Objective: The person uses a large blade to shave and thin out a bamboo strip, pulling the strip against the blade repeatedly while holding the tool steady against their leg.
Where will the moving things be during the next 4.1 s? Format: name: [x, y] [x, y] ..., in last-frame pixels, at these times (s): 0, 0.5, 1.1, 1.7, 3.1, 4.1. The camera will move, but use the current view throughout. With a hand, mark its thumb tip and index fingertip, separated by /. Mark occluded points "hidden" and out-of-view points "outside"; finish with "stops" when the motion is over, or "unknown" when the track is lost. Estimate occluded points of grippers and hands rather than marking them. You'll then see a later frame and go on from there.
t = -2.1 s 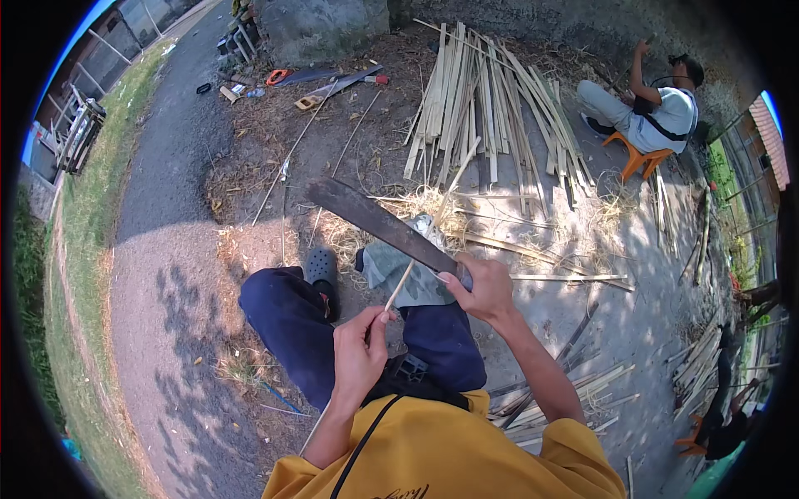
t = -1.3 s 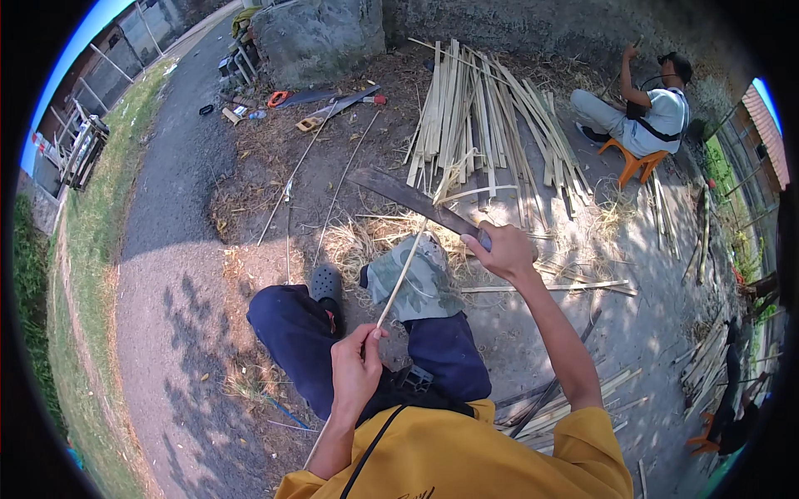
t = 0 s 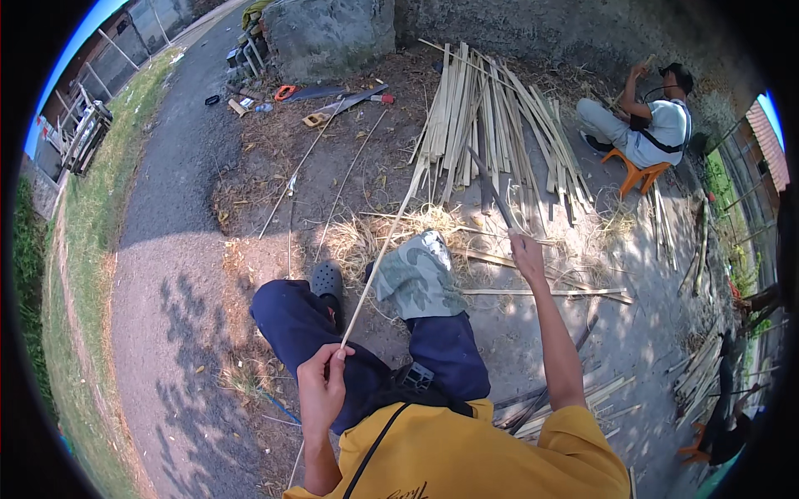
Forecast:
large dark machete: [496, 197] [496, 327] [530, 285] [529, 248] [537, 249] [639, 259]
thin bamboo strip: [355, 317] [392, 318] [430, 315] [438, 329] [432, 331] [406, 319]
left hand: [340, 348]/[347, 350] [381, 333]/[382, 331] [424, 321]/[421, 319] [436, 333]/[432, 328] [449, 320]/[433, 323] [403, 320]/[388, 326]
right hand: [510, 227]/[516, 248] [488, 345]/[489, 357] [505, 314]/[507, 322] [481, 308]/[500, 304] [489, 310]/[502, 302] [591, 300]/[592, 303]

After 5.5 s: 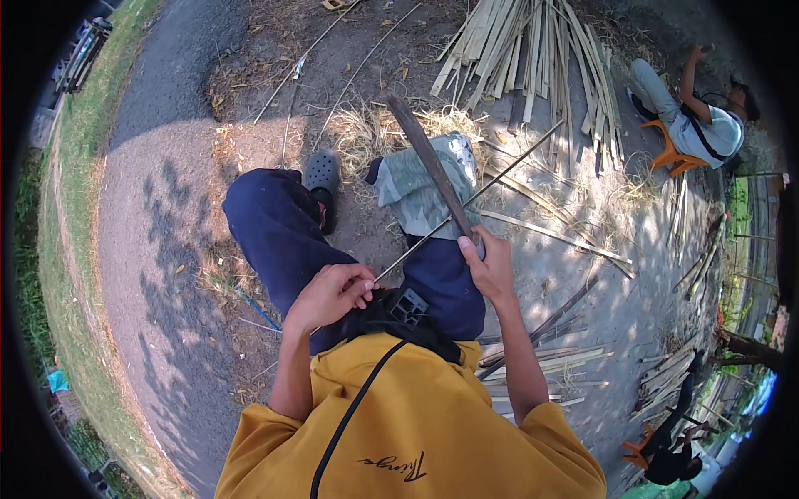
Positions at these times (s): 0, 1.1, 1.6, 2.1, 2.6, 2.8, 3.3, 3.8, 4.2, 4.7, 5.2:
large dark machete: [436, 172] [420, 186] [402, 194] [401, 198] [397, 198] [394, 200] [378, 209] [378, 207] [392, 195] [411, 188] [413, 189]
thin bamboo strip: [399, 261] [403, 252] [419, 244] [427, 241] [425, 244] [419, 246] [402, 258] [407, 254] [401, 260] [399, 265] [391, 272]
left hand: [370, 279]/[371, 280] [391, 255]/[390, 249] [411, 247]/[409, 245] [426, 240]/[423, 238] [420, 244]/[418, 243] [413, 249]/[412, 249] [393, 265]/[390, 265] [404, 254]/[399, 255] [398, 262]/[395, 264] [391, 268]/[390, 270] [385, 273]/[384, 275]
right hand: [458, 236]/[467, 231] [454, 258]/[470, 248] [437, 254]/[456, 246] [438, 250]/[456, 242] [436, 248]/[456, 242] [432, 251]/[453, 243] [419, 259]/[443, 251] [421, 257]/[445, 251] [431, 253]/[449, 245] [444, 244]/[461, 238] [443, 246]/[460, 239]

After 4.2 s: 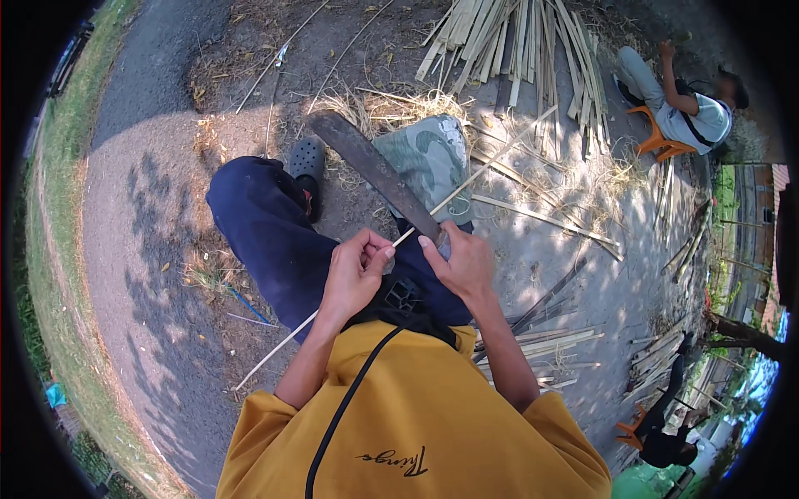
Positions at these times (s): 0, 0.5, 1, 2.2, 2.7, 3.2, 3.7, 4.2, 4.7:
large dark machete: [383, 178] [403, 171] [404, 172] [426, 165] [409, 171] [417, 169] [416, 169] [401, 169] [400, 157]
thin bamboo strip: [395, 245] [392, 249] [384, 257] [372, 267] [377, 261] [361, 261] [397, 250] [422, 210] [422, 198]
left hand: [391, 247]/[388, 249] [384, 252]/[383, 255] [379, 258]/[377, 260] [366, 268]/[362, 271] [364, 265]/[362, 269] [342, 284]/[333, 267] [396, 252]/[393, 257] [427, 210]/[433, 221] [428, 196]/[433, 208]
right hand: [424, 236]/[443, 228] [437, 228]/[454, 221] [437, 229]/[453, 222] [451, 222]/[464, 221] [444, 227]/[459, 224] [448, 225]/[461, 223] [447, 230]/[461, 227] [446, 227]/[467, 219] [440, 207]/[461, 201]

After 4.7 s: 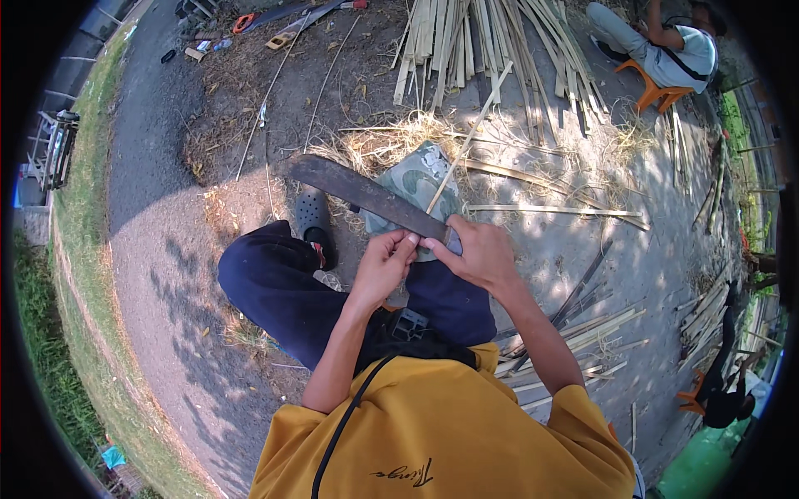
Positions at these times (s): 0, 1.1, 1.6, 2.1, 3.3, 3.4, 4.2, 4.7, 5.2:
large dark machete: [380, 202] [387, 187] stops
thin bamboo strip: [411, 236] [401, 265] [398, 272] [398, 276] [377, 307] [378, 307] [373, 315] [371, 319] [377, 294]
left hand: [415, 232]/[424, 242] [398, 269]/[406, 283] [393, 276]/[400, 292] [394, 279]/[400, 295] [371, 315]/[375, 331] [370, 315]/[374, 331] [366, 322]/[371, 338] [361, 330]/[366, 345] [394, 285]/[380, 264]

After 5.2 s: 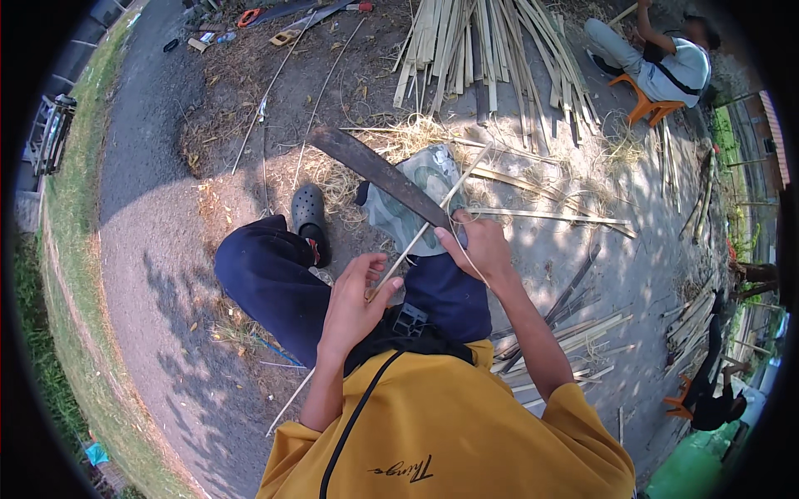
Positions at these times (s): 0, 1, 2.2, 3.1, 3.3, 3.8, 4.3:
large dark machete: [392, 182] [384, 191] [384, 188] [394, 179] [388, 187] [380, 195] [392, 184]
thin bamboo strip: [378, 287] [415, 247] [404, 262] [393, 294] [391, 279] [405, 251] [408, 257]
left hand: [395, 278]/[382, 258] [426, 233]/[427, 236] [415, 249]/[416, 251] [400, 285]/[405, 285] [399, 264]/[408, 266] [415, 227]/[425, 236] [388, 284]/[390, 283]

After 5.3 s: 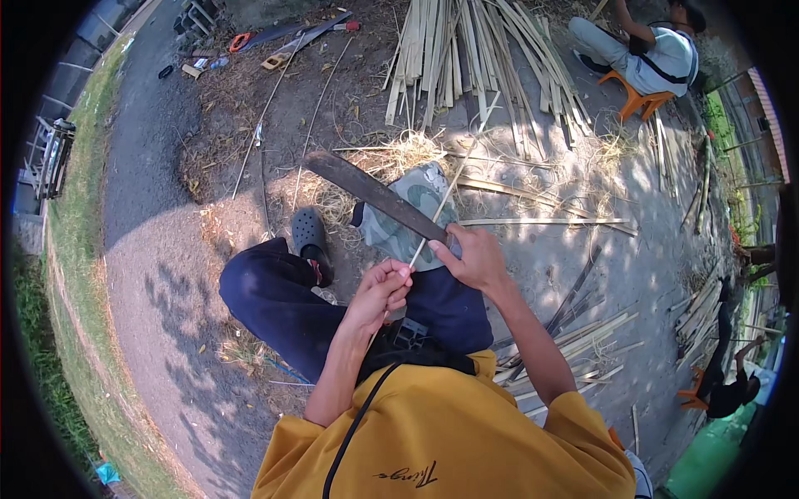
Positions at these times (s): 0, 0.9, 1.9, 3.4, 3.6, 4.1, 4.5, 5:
large dark machete: [383, 200] [393, 196] [391, 192] [373, 214] [377, 204] [363, 216] [365, 212] [384, 198]
thin bamboo strip: [411, 264] [404, 279] [364, 336] [385, 289] [376, 306] [384, 295] [384, 295] [352, 319]
left hand: [406, 265]/[411, 267] [400, 277]/[404, 278] [352, 346]/[354, 350] [401, 262]/[401, 286] [396, 272]/[394, 294] [397, 268]/[394, 288] [395, 271]/[391, 292] [376, 291]/[373, 313]

